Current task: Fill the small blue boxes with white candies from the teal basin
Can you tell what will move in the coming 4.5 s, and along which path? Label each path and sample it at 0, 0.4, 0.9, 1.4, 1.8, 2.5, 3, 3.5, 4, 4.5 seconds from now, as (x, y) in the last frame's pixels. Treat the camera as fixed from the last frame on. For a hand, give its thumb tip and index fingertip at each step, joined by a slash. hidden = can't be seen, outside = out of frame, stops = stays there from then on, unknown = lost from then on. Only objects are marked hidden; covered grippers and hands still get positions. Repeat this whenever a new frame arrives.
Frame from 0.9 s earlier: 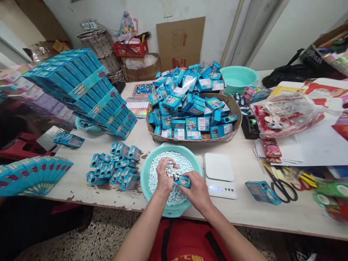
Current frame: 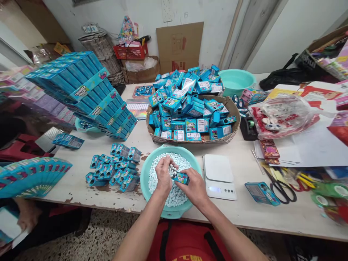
small blue candy box: (181, 178) (180, 177) (193, 183) (199, 183) (184, 181) (180, 178) stops
left hand: (169, 155)/(171, 161) (167, 156)/(173, 164) (175, 159)/(174, 159) (181, 175)/(179, 177) (168, 161)/(168, 166) (171, 157)/(171, 161) (171, 156)/(172, 161) (173, 156)/(174, 162) (170, 157)/(171, 163) (176, 162)/(179, 166)
right hand: (179, 180)/(180, 174) (178, 180)/(179, 174) (190, 187)/(194, 179) (195, 185)/(199, 178) (183, 183)/(185, 176) (179, 181)/(180, 174) (179, 180)/(181, 174) stops

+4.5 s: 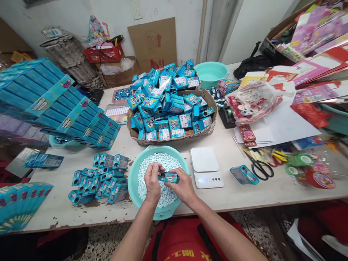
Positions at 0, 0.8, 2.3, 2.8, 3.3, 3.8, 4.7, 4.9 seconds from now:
small blue candy box: (168, 178) (207, 158) (206, 157) (184, 165) (193, 161) (209, 157) stops
left hand: (157, 164)/(161, 168) (162, 171)/(162, 168) (166, 168)/(166, 168) (162, 155)/(171, 154) (163, 161)/(165, 161) (162, 167)/(161, 167) (167, 162)/(167, 163) (170, 162)/(169, 160)
right hand: (166, 181)/(168, 173) (205, 158)/(208, 154) (211, 169)/(219, 160) (185, 168)/(185, 161) (193, 165)/(195, 158) (208, 161)/(213, 153) (255, 181)/(259, 179) (250, 181)/(259, 178)

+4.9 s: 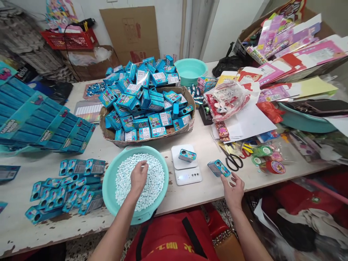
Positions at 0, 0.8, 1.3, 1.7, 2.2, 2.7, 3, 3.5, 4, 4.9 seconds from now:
small blue candy box: (187, 155) (91, 209) (94, 205) (90, 204) stops
small blue candy box: (219, 169) (215, 169) (197, 165) (189, 157) (187, 156) (187, 156) (187, 156) (164, 167) (181, 157) (185, 154)
left hand: (149, 164)/(149, 162) (95, 210)/(91, 202) (94, 206)/(90, 205) (101, 198)/(94, 194) (157, 189)/(158, 178) (145, 169)/(144, 168) (145, 173)/(145, 167) (143, 158)/(152, 158) (140, 164)/(137, 161) (163, 126)/(158, 126)
right hand: (223, 175)/(231, 171) (211, 168)/(218, 169) (193, 167)/(200, 162) (186, 160)/(190, 152) (214, 177)/(217, 175) (213, 179)/(215, 177) (196, 168)/(204, 158) (160, 172)/(159, 165) (178, 161)/(182, 155) (216, 166)/(218, 163)

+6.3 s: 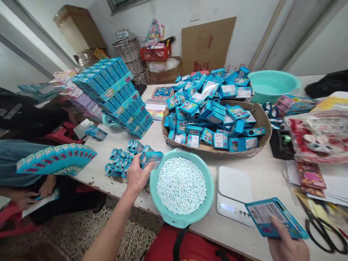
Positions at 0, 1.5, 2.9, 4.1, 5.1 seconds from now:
small blue candy box: (275, 219) (210, 195) (190, 186) (192, 186) (220, 195)
left hand: (154, 161)/(146, 153) (185, 176)/(183, 179) (181, 163)/(183, 170) (187, 166)/(189, 171) (202, 185)/(202, 178)
right hand: (267, 213)/(271, 208) (206, 194)/(211, 188) (186, 191)/(187, 181) (188, 190)/(190, 179) (215, 198)/(219, 189)

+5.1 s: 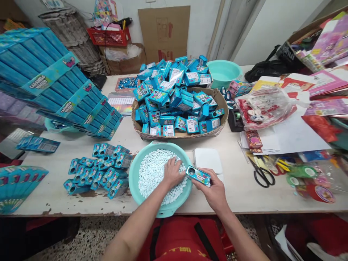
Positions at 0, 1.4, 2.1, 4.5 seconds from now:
small blue candy box: (198, 175) (172, 176) (173, 176) (221, 160)
left hand: (183, 171)/(181, 165) (159, 156)/(159, 159) (159, 154)/(161, 163) (183, 122)/(178, 118)
right hand: (194, 180)/(197, 171) (169, 182)/(169, 172) (172, 182)/(171, 171) (222, 164)/(228, 152)

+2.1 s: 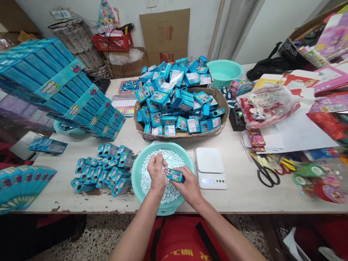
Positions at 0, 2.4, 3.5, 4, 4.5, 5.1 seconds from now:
small blue candy box: (175, 175) (221, 159) (215, 162) stops
small blue candy box: (182, 124) (184, 120) (189, 178) (173, 175) stops
left hand: (160, 153)/(161, 162) (183, 122)/(178, 118) (167, 159)/(166, 161) (159, 154)/(158, 154) (160, 151)/(160, 159) (159, 152)/(162, 161)
right hand: (172, 180)/(172, 170) (221, 162)/(227, 150) (186, 183)/(189, 173) (168, 177)/(170, 169) stops

